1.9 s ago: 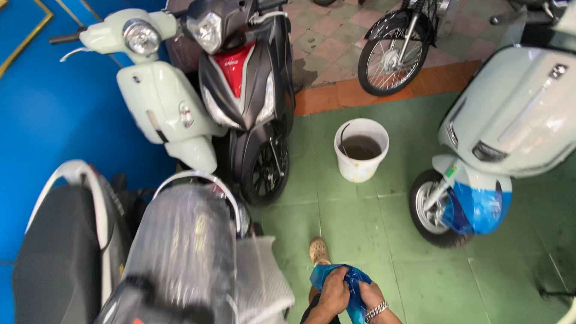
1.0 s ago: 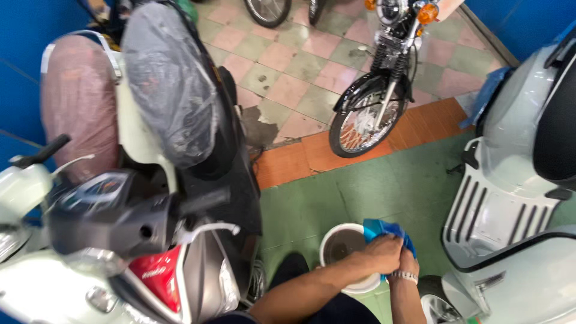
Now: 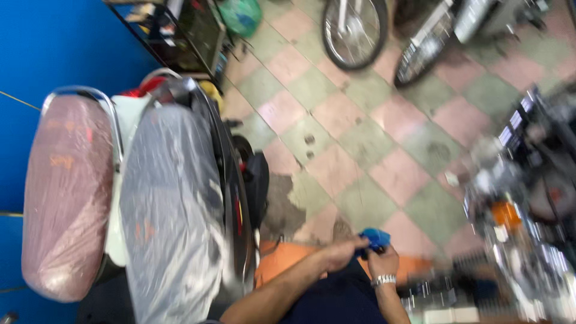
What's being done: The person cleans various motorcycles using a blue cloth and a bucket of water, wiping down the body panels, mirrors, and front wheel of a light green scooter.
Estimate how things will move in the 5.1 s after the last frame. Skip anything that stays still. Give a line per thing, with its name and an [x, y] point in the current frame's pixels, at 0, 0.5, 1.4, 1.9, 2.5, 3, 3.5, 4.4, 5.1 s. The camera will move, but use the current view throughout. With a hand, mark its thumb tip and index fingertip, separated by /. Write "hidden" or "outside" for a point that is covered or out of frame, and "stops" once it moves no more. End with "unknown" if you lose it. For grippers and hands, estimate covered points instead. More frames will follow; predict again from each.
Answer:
crumpled blue plastic film: [373, 240] [334, 78] outside outside [248, 6] outside hidden hidden hidden
left hand: [365, 242]/[373, 243] [341, 80]/[341, 70] outside outside [253, 22]/[257, 23] outside outside [359, 99]/[353, 101] [320, 291]/[317, 288]
right hand: [366, 247]/[370, 241] [343, 102]/[345, 96] outside outside outside outside outside [304, 114]/[306, 120] [304, 317]/[306, 318]

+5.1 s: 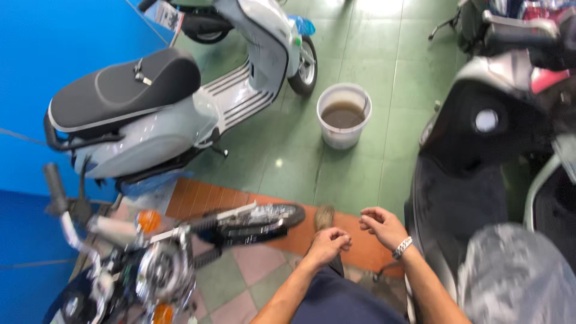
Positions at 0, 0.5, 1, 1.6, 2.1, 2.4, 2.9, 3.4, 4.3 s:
white plastic bucket: [343, 115] [343, 115] [343, 115] [344, 115] [348, 93] [356, 64] [359, 16] [344, 4] [339, 0]
left hand: [347, 239]/[349, 240] [344, 118]/[345, 121] [361, 96]/[355, 101] [367, 109]/[363, 115] [357, 81]/[351, 89] [362, 51]/[358, 58] [362, 6]/[359, 14] outside/[352, 3] [344, 26]/[335, 30]
right hand: [365, 219]/[362, 215] [350, 115]/[349, 118] [365, 85]/[365, 89] [398, 86]/[398, 90] [392, 68]/[391, 72] [392, 37]/[390, 42] outside/[379, 5] outside outside

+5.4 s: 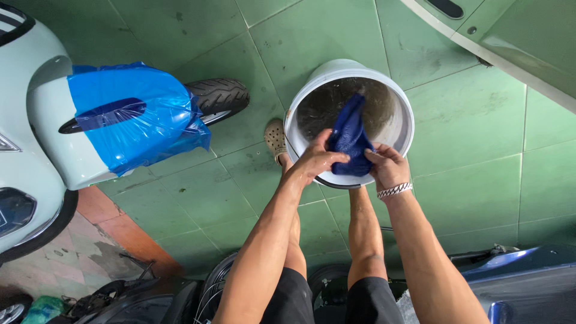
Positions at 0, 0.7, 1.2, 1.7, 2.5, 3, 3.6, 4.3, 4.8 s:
dark blue cloth: [351, 137] [352, 123] [348, 131] [348, 158] [347, 140] [342, 146] [356, 140] [341, 168] [345, 141]
left hand: [350, 156]/[344, 133] [330, 127]/[327, 118] [328, 137]/[326, 128] [362, 183]/[359, 161] [351, 157]/[356, 141] [344, 135]/[344, 128] [332, 150]/[342, 150] [348, 170]/[349, 183] [350, 154]/[340, 149]
right hand: [368, 150]/[370, 142] [365, 141]/[368, 128] [357, 140]/[368, 130] [373, 189]/[368, 168] [365, 130]/[338, 139] [340, 152]/[337, 166] [344, 146]/[346, 146] [348, 160]/[338, 148] [352, 146]/[356, 140]

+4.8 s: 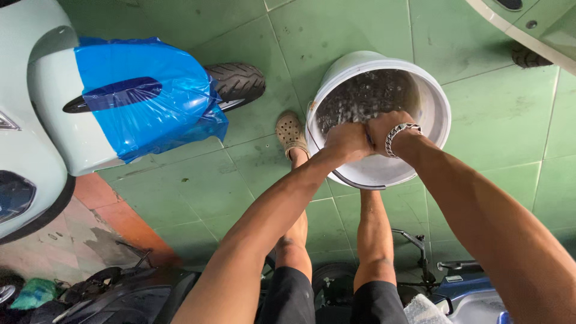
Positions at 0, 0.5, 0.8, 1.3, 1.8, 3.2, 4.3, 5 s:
dark blue cloth: [369, 136] [378, 138] [369, 133] outside outside hidden hidden hidden
left hand: [373, 150]/[362, 145] [374, 165]/[371, 149] [385, 155]/[361, 127] outside outside unknown
right hand: [378, 142]/[381, 136] [391, 115]/[387, 101] [379, 129]/[374, 128] [463, 307]/[450, 291] outside unknown

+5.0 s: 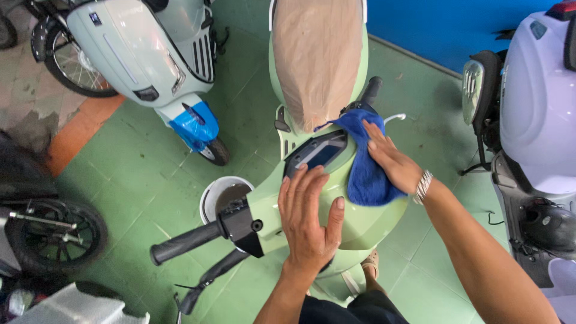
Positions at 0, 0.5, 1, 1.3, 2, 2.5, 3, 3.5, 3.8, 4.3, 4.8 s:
dark blue cloth: [369, 160] [367, 117] [340, 134] [287, 169] [304, 222] [318, 211] [390, 162] [368, 209] [329, 262] [310, 314] [311, 245]
left hand: [339, 197]/[324, 174] [334, 185]/[320, 165] [305, 217]/[285, 200] [258, 246]/[245, 236] [224, 282]/[217, 274] [247, 273]/[242, 263] [419, 199]/[414, 174] [322, 264]/[329, 256] [301, 290]/[304, 285] outside/[286, 308] [332, 238]/[306, 225]
right hand: [375, 147]/[367, 129] [362, 126]/[351, 105] [309, 146]/[295, 137] [239, 196]/[243, 186] [290, 257]/[252, 249] [323, 243]/[311, 212] [374, 220]/[381, 181] [381, 261]/[367, 223] [347, 285]/[337, 259] [317, 306]/[321, 295] [363, 239]/[370, 239]

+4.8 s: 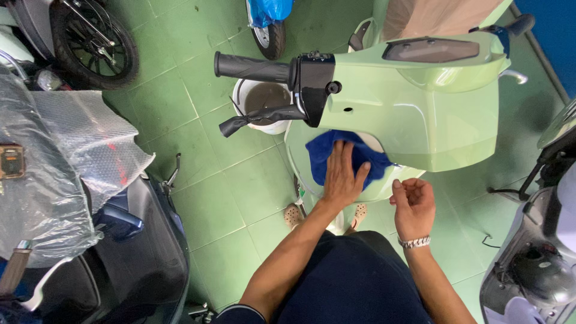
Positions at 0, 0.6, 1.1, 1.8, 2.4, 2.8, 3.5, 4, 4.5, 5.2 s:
dark blue cloth: [345, 158] [316, 186] [307, 124] [301, 108] [368, 165] [360, 199] [336, 207] [346, 202] [346, 200] [323, 193]
left hand: [370, 162]/[350, 138] [316, 176]/[315, 177] [315, 132]/[309, 110] [304, 111]/[299, 102] [379, 181]/[380, 173] [374, 203]/[389, 196] [352, 208]/[364, 205] [353, 208]/[363, 208] [355, 200]/[363, 201] [341, 198]/[336, 189]
right hand: [396, 180]/[402, 183] [388, 209]/[385, 210] [376, 220]/[375, 221] [372, 236]/[373, 237] [348, 241]/[350, 241] [366, 255]/[366, 253] [403, 269]/[401, 267] [370, 274]/[370, 270] [365, 274]/[368, 270] [382, 266]/[384, 260]

